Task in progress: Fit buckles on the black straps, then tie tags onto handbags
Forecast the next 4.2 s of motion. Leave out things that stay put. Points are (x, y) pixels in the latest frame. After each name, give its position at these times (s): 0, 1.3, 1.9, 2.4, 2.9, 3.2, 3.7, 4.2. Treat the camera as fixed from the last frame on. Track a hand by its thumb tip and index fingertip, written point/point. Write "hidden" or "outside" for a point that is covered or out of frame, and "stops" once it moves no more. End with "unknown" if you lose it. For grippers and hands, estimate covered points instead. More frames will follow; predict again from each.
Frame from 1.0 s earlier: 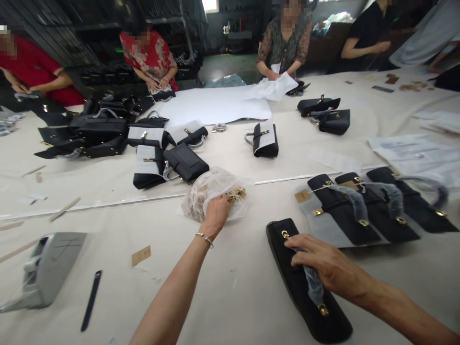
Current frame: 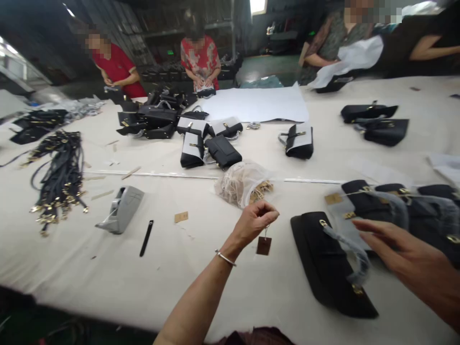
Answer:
brown paper tag with string: (264, 245) hidden outside outside (394, 339) (366, 300) (351, 292) (344, 278)
left hand: (279, 214)/(276, 216) outside (355, 330)/(363, 323) (350, 264)/(350, 267) (345, 277)/(338, 279) (348, 279)/(339, 278) (335, 273)/(332, 277) (345, 292)/(331, 281)
right hand: (362, 235)/(354, 223) outside (405, 323)/(384, 305) (365, 284)/(361, 284) (374, 307)/(372, 307) (376, 314)/(367, 307) (360, 291)/(368, 300) (359, 286)/(360, 295)

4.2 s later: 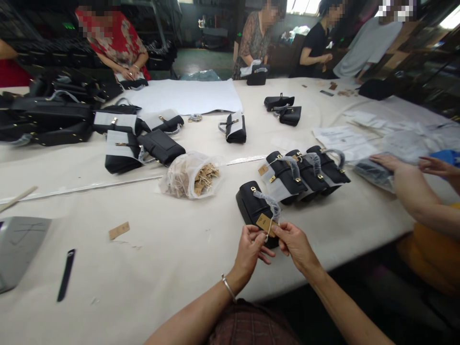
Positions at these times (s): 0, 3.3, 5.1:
black handbag with wrapped handle: (235, 128) (234, 123) (239, 231)
left hand: (265, 234)/(260, 231) (181, 221)/(183, 211) (152, 235)/(154, 240)
right hand: (272, 225)/(277, 232) (244, 105)/(242, 106) unknown

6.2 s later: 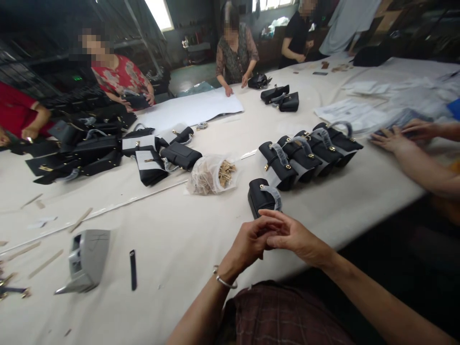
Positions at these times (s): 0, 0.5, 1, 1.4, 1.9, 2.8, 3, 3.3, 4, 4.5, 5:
black handbag with wrapped handle: (264, 201) (264, 201) (264, 201) (264, 201) (264, 201) (264, 201) (264, 201) (264, 201) (264, 201) (264, 201) (267, 210)
brown paper tag with string: hidden (272, 246) (276, 245) (279, 245) (283, 244) (278, 234) (277, 232) (276, 229) (281, 232) (270, 224) (279, 257)
left hand: (279, 234)/(283, 227) (264, 218)/(266, 213) (289, 233)/(284, 223) (280, 234)/(277, 224) (277, 229)/(275, 225) (263, 207)/(261, 210) (264, 207)/(260, 211) (265, 213)/(263, 219) (274, 238)/(275, 239) (277, 242)/(279, 226) (271, 270)/(285, 259)
right hand: (269, 241)/(261, 213) (272, 236)/(275, 244) (288, 242)/(284, 242) (293, 250)/(294, 252) (295, 208)/(296, 215) (285, 221)/(286, 224) (287, 226)/(289, 228) (280, 223)/(287, 229) (280, 219)/(289, 226) (279, 221)/(281, 228) (274, 198)/(277, 206)

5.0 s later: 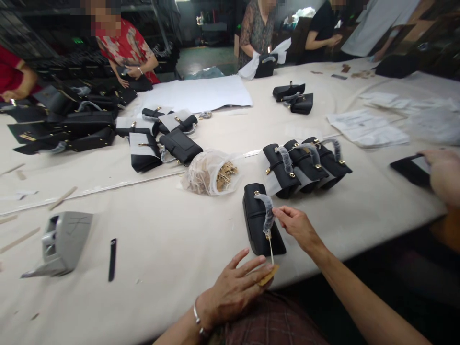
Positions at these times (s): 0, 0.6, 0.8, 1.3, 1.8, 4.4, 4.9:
black handbag with wrapped handle: (262, 219) (263, 199) (263, 184) (253, 182) (239, 187) hidden hidden
black handbag with wrapped handle: (181, 147) (181, 147) (181, 147) (181, 147) (181, 147) (161, 146) (232, 220)
brown paper tag with string: (269, 275) (254, 221) (252, 196) (242, 193) hidden hidden hidden
left hand: (258, 288)/(274, 278) (245, 262)/(249, 262) (243, 256)/(248, 256) (246, 242)/(248, 226) (242, 199)/(245, 205) (163, 125)/(163, 132) (219, 214)/(219, 209)
right hand: (272, 209)/(274, 217) (264, 192)/(265, 201) (263, 176)/(266, 184) (260, 168)/(263, 176) (267, 172)/(264, 169) unknown

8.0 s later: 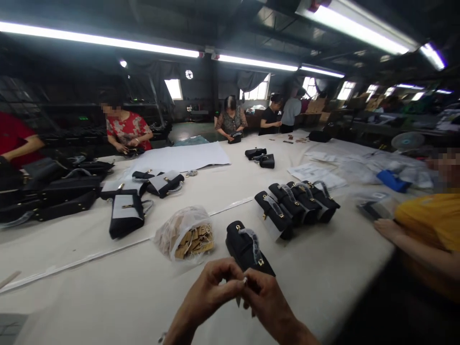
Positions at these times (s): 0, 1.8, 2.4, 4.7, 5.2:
brown paper tag with string: (239, 298) hidden (243, 322) hidden hidden
left hand: (244, 282)/(239, 287) (252, 292)/(248, 314) (246, 283)/(247, 302) unknown
right hand: (235, 286)/(241, 293) (249, 307)/(244, 299) (248, 302)/(243, 288) unknown

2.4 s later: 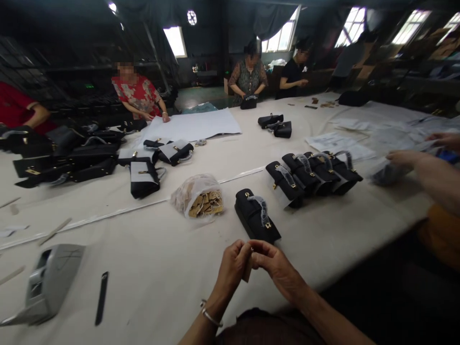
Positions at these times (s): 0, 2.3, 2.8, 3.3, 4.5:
brown paper tag with string: (247, 268) hidden hidden (245, 287) hidden

